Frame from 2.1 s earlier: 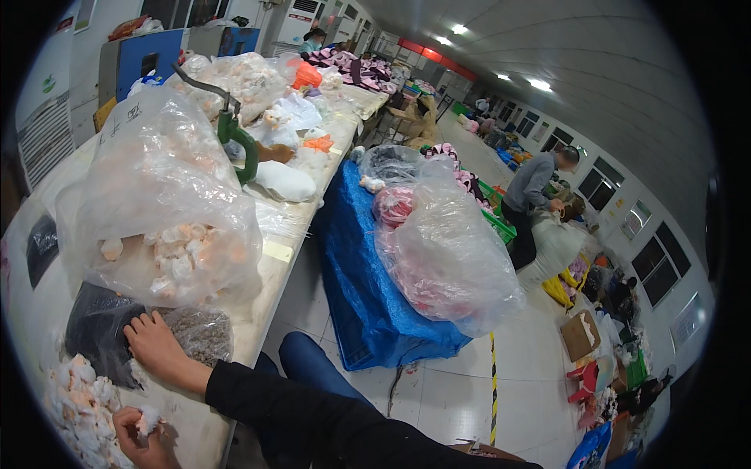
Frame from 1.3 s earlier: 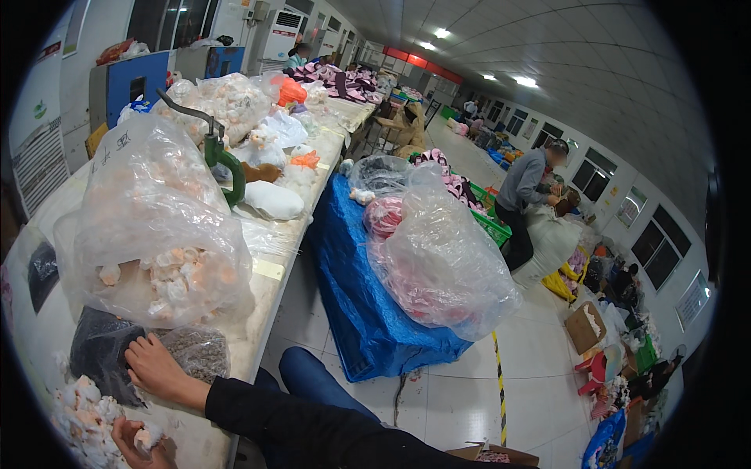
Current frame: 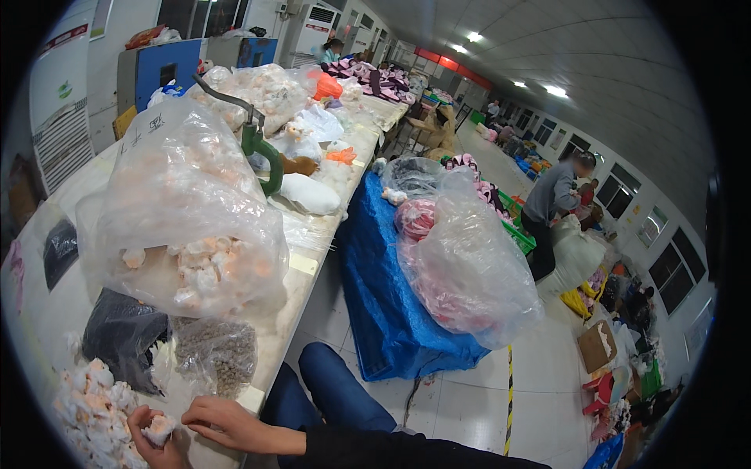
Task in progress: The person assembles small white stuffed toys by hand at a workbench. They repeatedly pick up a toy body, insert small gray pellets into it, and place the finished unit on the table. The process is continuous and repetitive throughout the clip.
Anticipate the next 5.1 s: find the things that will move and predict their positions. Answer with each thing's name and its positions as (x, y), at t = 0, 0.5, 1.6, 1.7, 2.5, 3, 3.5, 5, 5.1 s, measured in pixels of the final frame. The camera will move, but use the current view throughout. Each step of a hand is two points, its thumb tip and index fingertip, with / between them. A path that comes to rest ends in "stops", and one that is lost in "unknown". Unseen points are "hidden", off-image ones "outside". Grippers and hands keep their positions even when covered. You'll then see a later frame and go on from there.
white and peach plush toy: (160, 428) (165, 429) (188, 427) (194, 430) (187, 426) (189, 423) (202, 427) (195, 433) (194, 433)
left hand: (172, 429)/(148, 409) (174, 430)/(163, 415) (190, 435)/(187, 428) (191, 436)/(190, 427) (178, 424)/(194, 426) (190, 428)/(193, 420) (195, 437)/(192, 420) (185, 438)/(185, 428) (185, 437)/(185, 428)
right hand: (193, 428)/(188, 418) (191, 435)/(184, 423) (199, 415)/(199, 409) (200, 415)/(200, 409) (204, 438)/(198, 427) (203, 434)/(200, 425) (212, 431)/(184, 411) (202, 439)/(193, 426) (202, 440)/(193, 426)

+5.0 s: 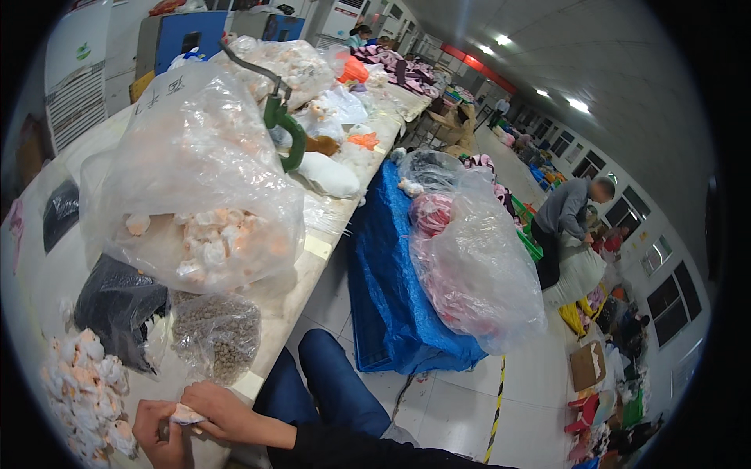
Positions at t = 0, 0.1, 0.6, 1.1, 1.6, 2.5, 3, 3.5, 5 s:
white and peach plush toy: (185, 415) (184, 414) (181, 412) (179, 408) (175, 406) (110, 399) (73, 390) stops
white and peach plush toy: (137, 224) (137, 224) (137, 224) (137, 224) (137, 224) (137, 224) (135, 224) (155, 396) (153, 405)
left hand: (176, 420)/(177, 409) (175, 419)/(177, 410) (173, 414)/(177, 406) (171, 413)/(171, 401) (171, 420)/(167, 404) (85, 400)/(64, 367) (137, 400)/(136, 388) (150, 400)/(152, 393) (162, 405)/(155, 392)
right hand: (193, 422)/(184, 407) (193, 423)/(185, 407) (190, 420)/(185, 405) (185, 412)/(180, 397) (186, 409)/(184, 399) (158, 225)/(160, 218) (144, 224)/(149, 217) (179, 404)/(172, 400) (176, 416)/(165, 407)

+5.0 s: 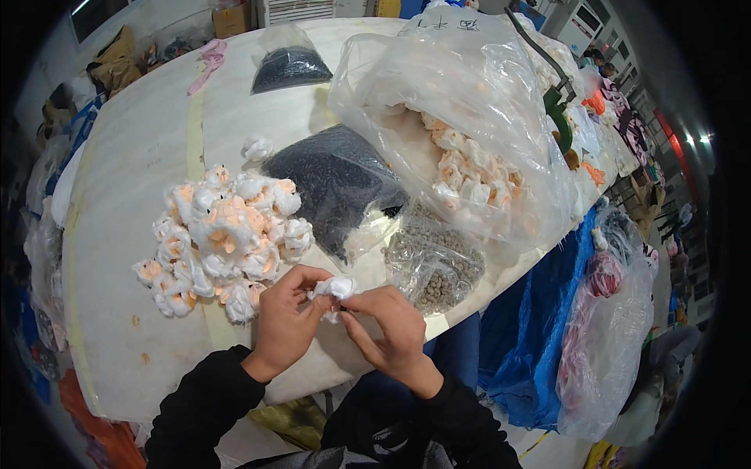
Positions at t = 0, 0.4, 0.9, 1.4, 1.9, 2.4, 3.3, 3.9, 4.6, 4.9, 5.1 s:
white and peach plush toy: (334, 294) (343, 299) (344, 303) (349, 305) (350, 307) (350, 312) (351, 327) (368, 339) (366, 331) (357, 328) (334, 306)
left hand: (330, 295)/(331, 280) (343, 295)/(341, 278) (337, 296)/(339, 287) (343, 303)/(345, 288) (343, 307)/(344, 288) (334, 315)/(346, 299) (330, 321)/(349, 303) (340, 337)/(364, 329) (338, 330)/(365, 317) (336, 327)/(353, 305) (318, 306)/(329, 289)
right hand: (342, 315)/(346, 302) (357, 306)/(364, 293) (355, 311)/(362, 299) (354, 315)/(359, 299) (351, 317)/(355, 302) (351, 311)/(370, 278) (359, 329)/(359, 307) (362, 338)/(362, 309) (364, 331)/(366, 311) (354, 330)/(357, 314) (363, 292)/(370, 274)

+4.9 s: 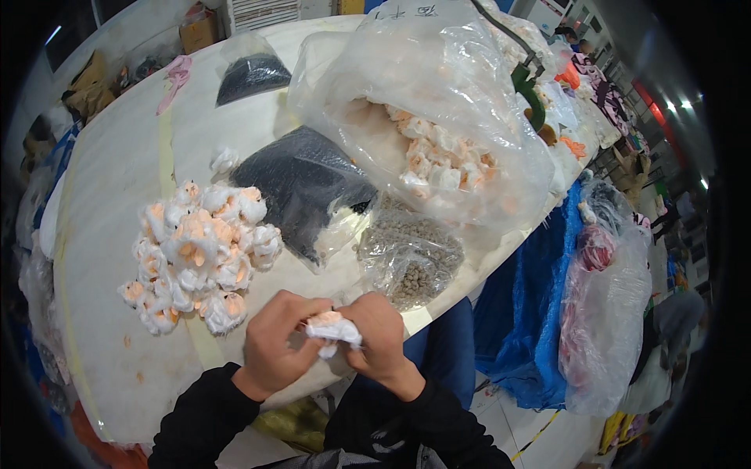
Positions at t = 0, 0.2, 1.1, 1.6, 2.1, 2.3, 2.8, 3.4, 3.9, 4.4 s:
white and peach plush toy: (332, 329) (306, 308) (282, 297) (281, 299) (296, 304) (299, 304) (317, 307) (326, 311) stops
left hand: (314, 330)/(327, 306) (294, 310)/(302, 293) (277, 301)/(291, 280) (274, 298)/(289, 283) (286, 301)/(297, 287) (296, 302)/(291, 270) (313, 314)/(312, 300) (320, 309)/(329, 309) (322, 308)/(330, 304) (325, 309)/(331, 312)
right hand: (333, 332)/(334, 315) (337, 292)/(342, 273) (320, 215)/(328, 208) (312, 218)/(318, 211) (335, 215)/(338, 210) (336, 231)/(339, 222) (328, 336)/(328, 320) (333, 333)/(338, 323) stops

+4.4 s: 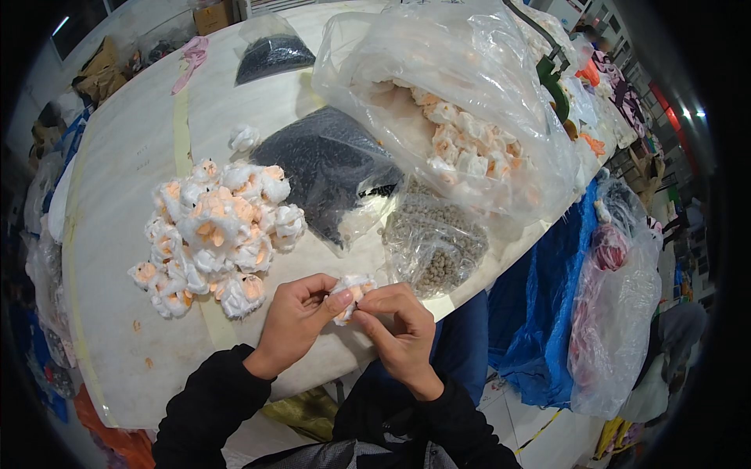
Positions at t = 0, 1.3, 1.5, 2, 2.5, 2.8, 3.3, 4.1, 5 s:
white and peach plush toy: (352, 295) (367, 304) (371, 212) (261, 185) stops
white and peach plush toy: hidden hidden hidden hidden hidden (435, 133) (420, 107) (318, 279) (322, 292)
left hand: (347, 294)/(352, 297) (331, 308)/(355, 285) (332, 289)/(329, 259) (340, 289)/(334, 266) (341, 294)/(336, 280) (344, 297)/(340, 285) (344, 296)/(339, 274) (331, 284)/(324, 256) (324, 290)/(325, 263)
right hand: (354, 316)/(363, 308) (364, 304)/(366, 285) (380, 214)/(382, 187) (321, 189)/(318, 152) (437, 142)/(447, 114) (431, 150)/(427, 136) (435, 134)/(425, 124) (363, 209)/(367, 203) (360, 306)/(354, 288)

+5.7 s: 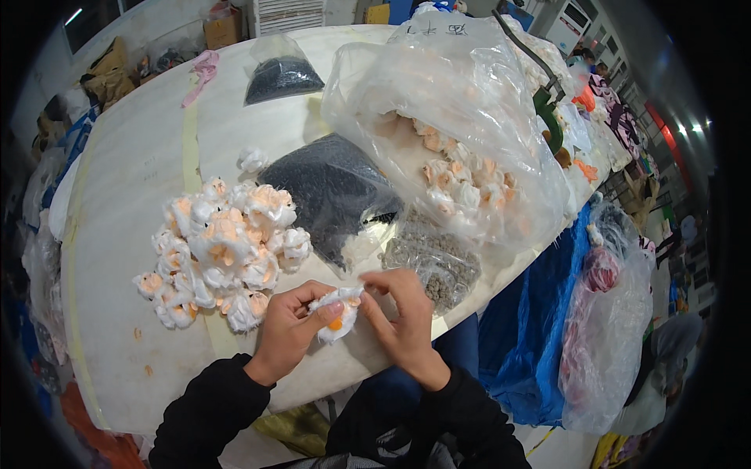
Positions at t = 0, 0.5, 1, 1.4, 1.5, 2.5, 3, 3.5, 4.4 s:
white and peach plush toy: (336, 314) (333, 314) (336, 315) (330, 311) (329, 310) (322, 314) (323, 315) (320, 315) (330, 313)
left hand: (338, 309)/(341, 303) (332, 303)/(341, 303) (335, 304)/(343, 304) (326, 305)/(328, 308) (325, 305)/(326, 308) (322, 308)/(323, 304) (317, 307)/(323, 295) (308, 311)/(322, 301) (324, 312)/(338, 294)
right hand: (363, 299)/(365, 284) (348, 324)/(351, 311) (347, 325)/(348, 313) (336, 322)/(342, 311) (335, 319)/(343, 306) (326, 311)/(330, 297) (336, 317)/(336, 299) (400, 286)/(394, 275) (367, 233)/(372, 228)

